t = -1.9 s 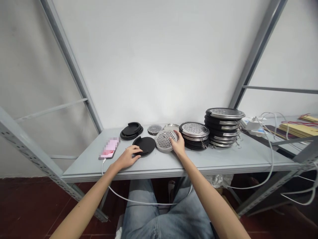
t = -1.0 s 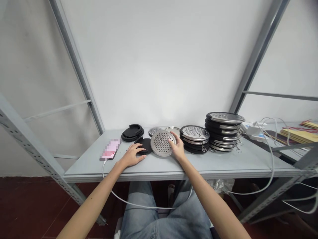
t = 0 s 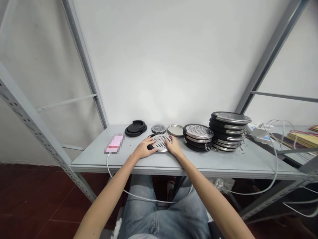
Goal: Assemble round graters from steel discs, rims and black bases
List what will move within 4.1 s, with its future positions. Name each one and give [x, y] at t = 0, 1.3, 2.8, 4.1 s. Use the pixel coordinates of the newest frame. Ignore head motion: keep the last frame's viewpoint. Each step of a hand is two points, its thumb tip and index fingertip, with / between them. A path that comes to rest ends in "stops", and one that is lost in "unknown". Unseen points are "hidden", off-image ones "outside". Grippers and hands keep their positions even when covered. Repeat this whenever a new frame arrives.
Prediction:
left hand: [157, 150]/[156, 141] [156, 150]/[150, 134] [155, 152]/[150, 136] [154, 148]/[151, 139]

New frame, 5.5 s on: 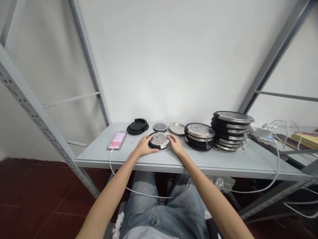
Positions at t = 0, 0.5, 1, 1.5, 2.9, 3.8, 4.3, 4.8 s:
black round plastic base: [158, 142] [158, 140] [157, 138] [156, 139] [157, 137] [157, 138] [160, 135] [158, 137]
rimmed perforated steel grater plate: [160, 139] [160, 138] [158, 136] [158, 137] [159, 135] stops
left hand: [158, 151]/[153, 136] [157, 146]/[153, 136] [154, 141]/[152, 135] [155, 142]/[153, 135] [154, 141]/[152, 135] [153, 140]/[152, 135] [152, 140]/[150, 130] [151, 139]/[150, 134]

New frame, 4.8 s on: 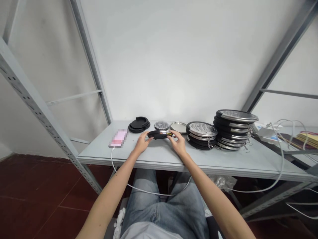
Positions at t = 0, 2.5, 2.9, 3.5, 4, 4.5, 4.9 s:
black round plastic base: [160, 135] [197, 118] [200, 125] [201, 126] stops
rimmed perforated steel grater plate: [161, 133] [198, 116] [201, 121] [201, 123] stops
left hand: [152, 137]/[152, 132] [187, 134]/[186, 122] [197, 133]/[189, 122] [196, 131]/[190, 121] [158, 130]/[161, 129] [155, 134]/[158, 134] [156, 137]/[157, 136]
right hand: [169, 136]/[169, 131] [209, 121]/[201, 117] [215, 128]/[207, 121] [214, 132]/[209, 124] [180, 139]/[176, 137] [171, 135]/[169, 132] [172, 136]/[170, 134]

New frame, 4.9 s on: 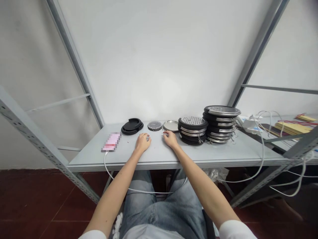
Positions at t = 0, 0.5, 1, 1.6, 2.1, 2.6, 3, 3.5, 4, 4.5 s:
shallow steel rim dish: [171, 125] [171, 125] [169, 126] [156, 134] [158, 132] [165, 121] [167, 124] [153, 126] [155, 138] [155, 137]
left hand: [149, 138]/[150, 137] [147, 137]/[148, 137] [148, 137]/[149, 138] [142, 132]/[144, 131] [143, 133]/[147, 135] [145, 134]/[147, 136] [146, 135]/[148, 137] [141, 132]/[144, 132] [148, 135]/[146, 132] [148, 138]/[147, 132]
right hand: [165, 135]/[163, 133] [167, 133]/[168, 128] [167, 129]/[166, 131] [159, 140]/[156, 139] [161, 137]/[160, 137] [165, 124]/[164, 125] [168, 128]/[167, 127] [158, 129]/[156, 128] [160, 146]/[159, 142] [164, 136]/[163, 134]

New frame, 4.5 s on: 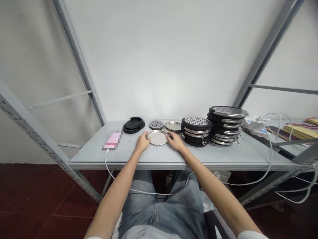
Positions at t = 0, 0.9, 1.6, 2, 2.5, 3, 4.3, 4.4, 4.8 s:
perforated steel disc: [156, 124] [156, 124] [156, 124] [157, 124] [155, 119] [152, 119] [160, 137] [159, 139] [159, 140]
left hand: [149, 138]/[149, 132] [159, 132]/[158, 132] [163, 131]/[161, 131] [162, 130]/[160, 128] [158, 126]/[154, 120] [153, 122]/[152, 120] [151, 139]/[149, 135] [150, 139]/[149, 135] [147, 138]/[151, 136]

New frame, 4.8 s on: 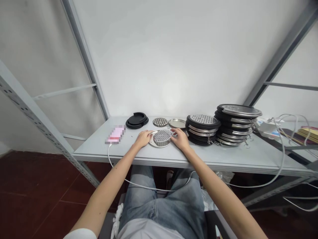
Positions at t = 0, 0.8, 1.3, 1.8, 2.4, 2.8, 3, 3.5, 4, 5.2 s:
left hand: [150, 134]/[154, 132] [153, 133]/[153, 133] [158, 143]/[156, 134] [159, 143]/[158, 134] [154, 136]/[156, 132] [155, 137]/[156, 134] [155, 137]/[157, 135] [157, 139]/[157, 134] [160, 148]/[157, 135] [159, 151]/[159, 137]
right hand: [171, 136]/[170, 131] [169, 135]/[168, 135] [167, 136]/[166, 135] [169, 136]/[168, 137] [170, 136]/[169, 137] [172, 135]/[170, 137] [172, 136]/[170, 137] [170, 138]/[169, 139] [171, 137]/[170, 139] [167, 129]/[165, 134]

